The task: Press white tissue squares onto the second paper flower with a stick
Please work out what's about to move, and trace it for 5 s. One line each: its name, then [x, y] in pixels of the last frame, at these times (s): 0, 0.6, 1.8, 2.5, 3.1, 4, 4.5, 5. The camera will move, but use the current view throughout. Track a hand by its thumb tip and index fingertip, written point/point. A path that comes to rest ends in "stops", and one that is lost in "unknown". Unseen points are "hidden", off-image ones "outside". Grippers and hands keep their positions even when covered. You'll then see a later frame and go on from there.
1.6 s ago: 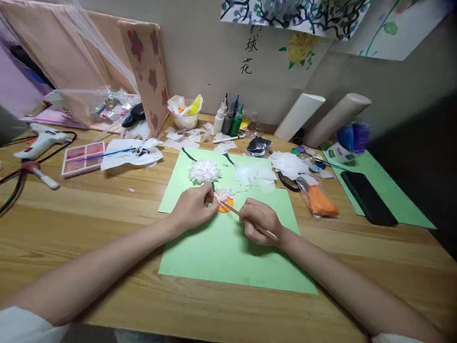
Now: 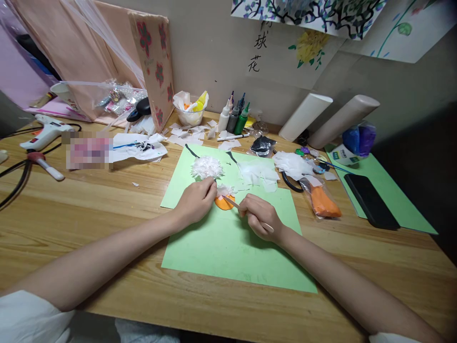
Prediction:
wooden craft stick: [248, 213] [256, 201] [253, 207] [267, 210] [254, 211] [252, 212] [255, 215] [256, 213]
white tissue square: [222, 191] [223, 193] [224, 198] [225, 204] [225, 202] [226, 198] [225, 207] [219, 210]
left hand: [216, 185]/[212, 195] [216, 187]/[214, 186] [218, 197]/[215, 200] [219, 201]/[213, 206] [219, 198]/[215, 203] [221, 195]/[217, 201] [218, 204]/[212, 209] [219, 198]/[217, 193]
right hand: [248, 210]/[244, 220] [259, 196]/[254, 207] [253, 202]/[253, 212] [269, 205]/[269, 217] [253, 206]/[254, 217] [250, 207]/[252, 221] [253, 210]/[257, 225] [254, 209]/[256, 222]

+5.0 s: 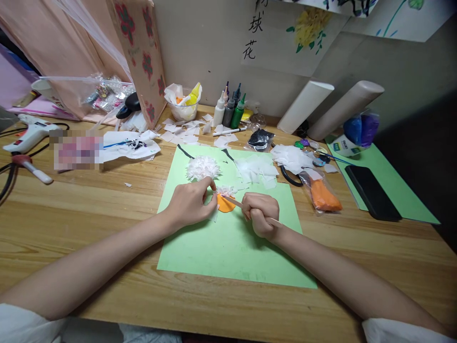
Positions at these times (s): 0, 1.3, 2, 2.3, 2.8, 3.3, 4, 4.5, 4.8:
wooden craft stick: [253, 212] [248, 206] [253, 212] [248, 213] [247, 209] [247, 212] [256, 210] [254, 175] [252, 179]
white tissue square: [216, 209] [215, 207] [219, 203] [220, 199] [221, 193] [222, 192] [222, 192] hidden hidden
left hand: [214, 196]/[213, 191] [216, 198]/[208, 202] [217, 195]/[214, 193] [217, 192]/[213, 189] [215, 190]/[210, 197] [215, 192]/[208, 200] stops
right hand: [250, 207]/[253, 221] [246, 202]/[247, 215] [253, 208]/[255, 222] [247, 209]/[248, 223] [243, 203]/[245, 216] [244, 206]/[247, 221] [253, 205]/[256, 220] [244, 178]/[245, 178] [247, 181]/[245, 183]

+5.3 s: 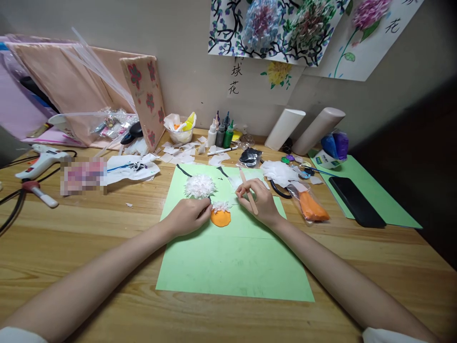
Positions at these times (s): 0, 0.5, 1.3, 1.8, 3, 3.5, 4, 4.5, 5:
wooden craft stick: [248, 192] [244, 194] [245, 217] [239, 224] [239, 226] [241, 225] [240, 229] [237, 227] [239, 219]
white tissue square: [238, 188] [237, 191] [218, 222] [216, 219] [217, 211] stops
left hand: [210, 208]/[205, 215] [210, 208]/[205, 216] [212, 220]/[211, 220] [210, 220]/[209, 220] [212, 206]/[209, 206] stops
right hand: [241, 195]/[242, 196] [237, 199]/[238, 198] [245, 216]/[236, 227] [236, 222]/[232, 233] [233, 224]/[232, 234] [237, 218]/[235, 234] [236, 226]/[235, 238] [231, 222]/[232, 236] [235, 209]/[236, 228]

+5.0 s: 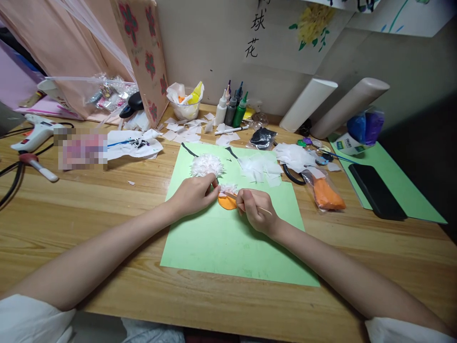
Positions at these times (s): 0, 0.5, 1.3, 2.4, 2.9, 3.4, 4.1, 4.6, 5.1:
wooden craft stick: [248, 203] [249, 206] [263, 175] [259, 169] [258, 180] [264, 205] [253, 201] [252, 202] [248, 209]
white tissue square: hidden hidden [251, 167] [242, 169] [240, 172] [228, 204] [224, 198] stops
left hand: [218, 189]/[215, 190] [219, 189]/[215, 190] [217, 185]/[213, 190] [216, 183]/[215, 188] [221, 189]/[222, 183] [219, 206]/[215, 210] [216, 196]/[209, 201] [217, 192]/[212, 196] [215, 191]/[209, 194]
right hand: [245, 192]/[245, 212] [243, 197]/[244, 215] [252, 175]/[255, 179] [259, 173]/[252, 167] [255, 181]/[252, 178] [254, 203]/[244, 203] [248, 197]/[243, 207] [248, 197]/[243, 208] [244, 206]/[238, 216]

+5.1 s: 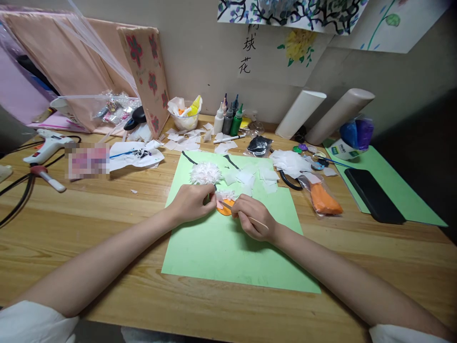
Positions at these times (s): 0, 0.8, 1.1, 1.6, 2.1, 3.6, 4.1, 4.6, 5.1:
wooden craft stick: [245, 214] [243, 208] [242, 207] [238, 204] [242, 183] [265, 220] [256, 222] [254, 220] [254, 209]
white tissue square: [231, 177] [231, 177] [231, 177] [231, 177] [231, 178] [227, 204] [228, 202] [228, 202] [227, 199]
left hand: [215, 198]/[209, 201] [215, 196]/[211, 201] [215, 194]/[212, 200] [215, 195]/[210, 202] [217, 203]/[214, 206] [225, 204]/[220, 207] [228, 205]/[220, 205] [228, 203]/[221, 201] [221, 193]/[212, 206]
right hand: [241, 212]/[236, 222] [240, 206]/[237, 218] [238, 205]/[235, 217] [236, 199]/[234, 212] [238, 186]/[233, 184] [274, 216]/[258, 229] [253, 216]/[249, 227] [250, 214]/[247, 226] [250, 195]/[246, 215]

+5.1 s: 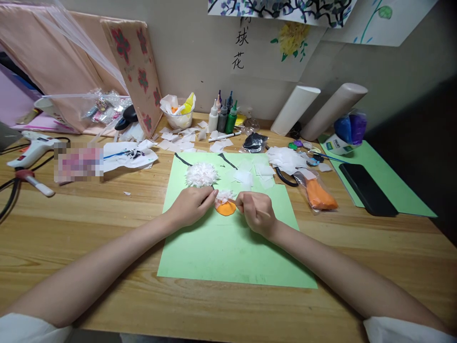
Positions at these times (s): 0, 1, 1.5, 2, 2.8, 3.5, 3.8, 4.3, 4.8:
wooden craft stick: [249, 208] [252, 214] [251, 200] [257, 171] [253, 173] [259, 179] [242, 198] [251, 206] [248, 201]
white tissue square: [243, 177] [243, 177] [243, 177] [243, 177] [242, 168] [241, 177] [224, 198] [213, 216] [216, 220]
left hand: [217, 193]/[208, 206] [217, 194]/[206, 206] [217, 195]/[206, 206] [215, 192]/[205, 205] [216, 200]/[209, 211] [217, 200]/[213, 205] [217, 201]/[218, 199] [206, 213]/[203, 216] [210, 215]/[207, 219]
right hand: [246, 194]/[242, 214] [247, 204]/[245, 220] [248, 185]/[244, 208] [249, 172]/[252, 174] [250, 175]/[248, 173] [249, 180]/[254, 180] [232, 204]/[238, 201] [260, 193]/[251, 217] [251, 187]/[243, 208]

